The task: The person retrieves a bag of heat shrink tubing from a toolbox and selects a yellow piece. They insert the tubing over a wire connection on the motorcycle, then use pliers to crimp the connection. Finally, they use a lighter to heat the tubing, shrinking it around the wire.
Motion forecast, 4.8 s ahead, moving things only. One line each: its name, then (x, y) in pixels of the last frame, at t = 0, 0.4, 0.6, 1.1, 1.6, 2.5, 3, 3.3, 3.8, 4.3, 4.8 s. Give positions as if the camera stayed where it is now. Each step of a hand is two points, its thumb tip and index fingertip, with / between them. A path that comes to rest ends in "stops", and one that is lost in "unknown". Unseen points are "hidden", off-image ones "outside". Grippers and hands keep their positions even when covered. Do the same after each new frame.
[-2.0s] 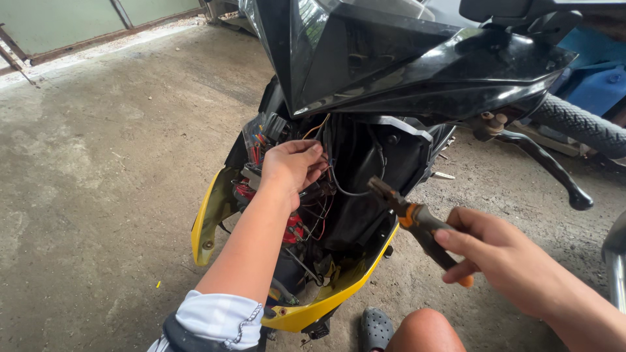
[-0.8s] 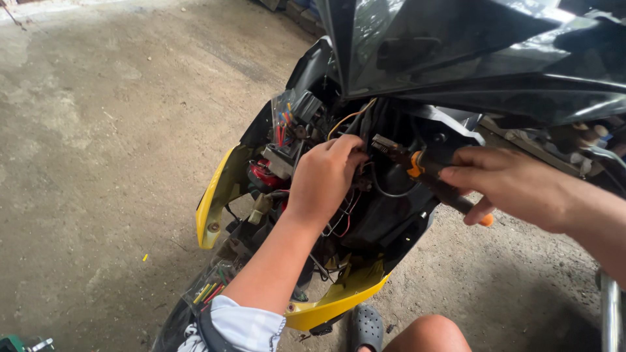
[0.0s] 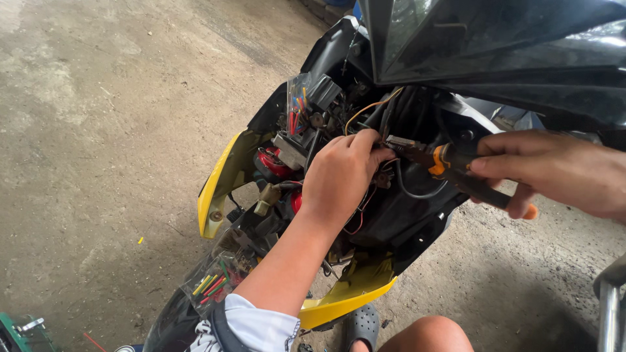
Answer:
orange and black pliers: (448, 164) (448, 165) (449, 165) (450, 166) (474, 189) hidden hidden hidden hidden (325, 256) (325, 256)
orange wire with yellow heat shrink sleeve: (356, 117) (354, 117) (355, 119) (356, 117) (358, 117) (364, 114) (360, 115) (362, 115) (361, 115) (365, 113) (370, 110)
grey cable with thin leads: (411, 195) (411, 195) (411, 195) (411, 195) (411, 195) (411, 195) (411, 195) (411, 195) (411, 195) (411, 195) (394, 160)
left hand: (390, 152)/(374, 143) (389, 154)/(372, 145) (389, 155)/(373, 145) (388, 154)/(374, 146) (387, 155)/(380, 145) (394, 155)/(386, 146) (392, 153)/(385, 150) (394, 156)/(386, 149) (393, 155)/(384, 138) stops
right hand: (476, 165)/(486, 182) (468, 169)/(475, 184) (472, 174)/(484, 187) (470, 173)/(487, 184) (502, 204)/(509, 205) (320, 285)/(325, 267) (301, 264)/(300, 237) (301, 257)/(299, 227) (303, 256)/(305, 230) (391, 223)/(397, 217) (402, 163)/(400, 143)

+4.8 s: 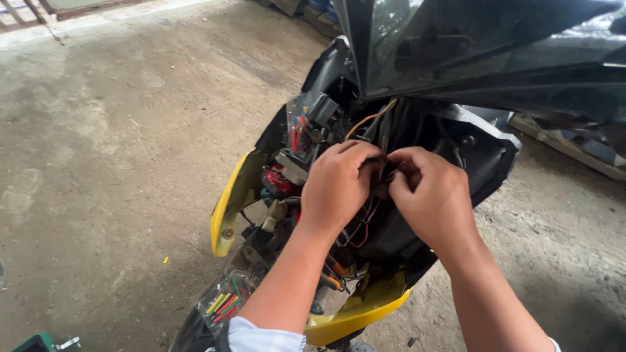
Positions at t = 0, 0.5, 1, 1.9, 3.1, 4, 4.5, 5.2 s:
orange wire with yellow heat shrink sleeve: (360, 125) (377, 162) (378, 164) (378, 164) (379, 164) (370, 155) (366, 153) (348, 158)
grey cable with thin leads: (389, 172) (387, 166) (385, 168) (387, 169) (385, 169) (382, 175) (386, 174) (375, 208)
left hand: (373, 161)/(378, 153) (372, 164)/(376, 157) (372, 164)/(373, 160) (370, 162)/(375, 159) (370, 165)/(377, 160) (371, 168)/(371, 168) (361, 168)/(370, 167) (348, 165)/(350, 168)
right hand: (397, 175)/(394, 155) (391, 171)/(392, 162) (389, 173)/(390, 164) (391, 174)/(391, 164) (388, 176)/(389, 167) (389, 179)/(390, 167) (388, 180)/(385, 165) (364, 160)/(359, 154)

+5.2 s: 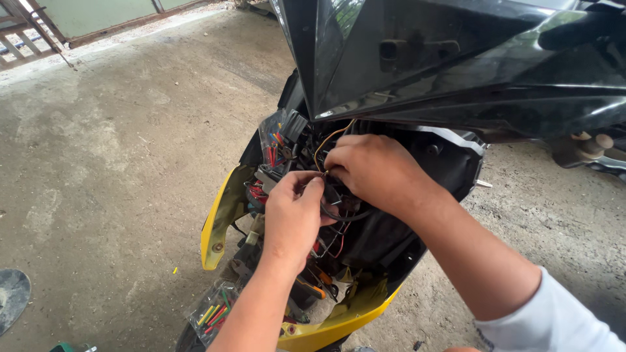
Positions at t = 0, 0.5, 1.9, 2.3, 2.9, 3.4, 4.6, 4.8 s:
orange wire with yellow heat shrink sleeve: (323, 171) (319, 177) (322, 178) (317, 183) stops
left hand: (321, 178)/(326, 179) (312, 180)/(312, 186) (313, 185)/(309, 187) (314, 187)/(311, 188) (316, 188)/(313, 187) (328, 192)/(313, 191) (324, 194)/(310, 187) (325, 194)/(308, 185)
right hand: (338, 172)/(333, 166) (325, 176)/(324, 174) (326, 183)/(325, 173) (327, 184)/(324, 179) (325, 186)/(324, 180) (331, 184)/(329, 177) (328, 190)/(325, 181) (328, 192)/(320, 180)

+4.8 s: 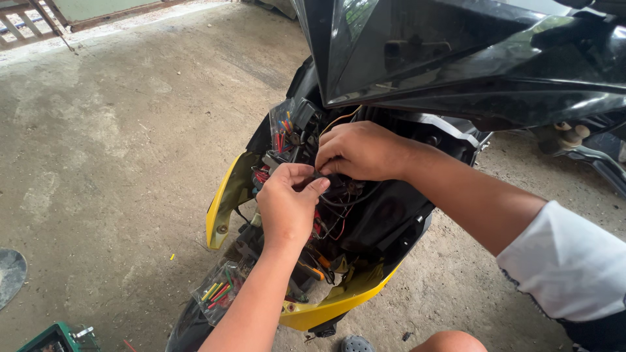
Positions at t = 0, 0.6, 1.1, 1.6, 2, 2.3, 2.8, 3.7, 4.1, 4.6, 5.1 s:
orange wire with yellow heat shrink sleeve: (318, 172) (319, 169) (326, 164) (324, 167) (328, 166) (325, 164) (341, 156) (347, 147) (358, 155) (357, 160) (352, 157)
grey cable with thin leads: (346, 203) (345, 204) (351, 204) (355, 205) (355, 206) (358, 205) (343, 175) (368, 153) (371, 160) stops
left hand: (325, 180)/(309, 172) (325, 179)/(309, 167) (326, 175)/(317, 162) (329, 180)/(316, 161) (330, 181)/(315, 161) (331, 181)/(316, 161) (323, 171)/(325, 148) (343, 154)/(346, 134) (348, 158)/(352, 151) stops
right hand: (328, 178)/(321, 167) (331, 169)/(327, 163) (336, 164)/(319, 155) (335, 173)/(328, 166) (334, 175)/(328, 167) (334, 175)/(327, 166) (343, 189)/(347, 156) (371, 161)/(369, 145) (370, 163)/(373, 157) (374, 163)/(376, 159) (374, 163)/(375, 164)

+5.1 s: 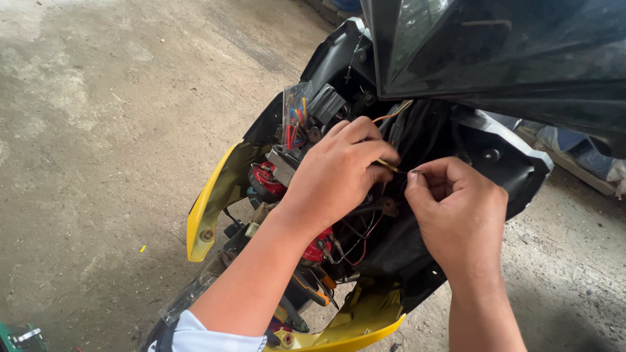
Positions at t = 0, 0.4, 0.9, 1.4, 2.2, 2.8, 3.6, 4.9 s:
orange wire with yellow heat shrink sleeve: (388, 165) (394, 173) (390, 169) (396, 172) (395, 175) (399, 174) (389, 165) (390, 166)

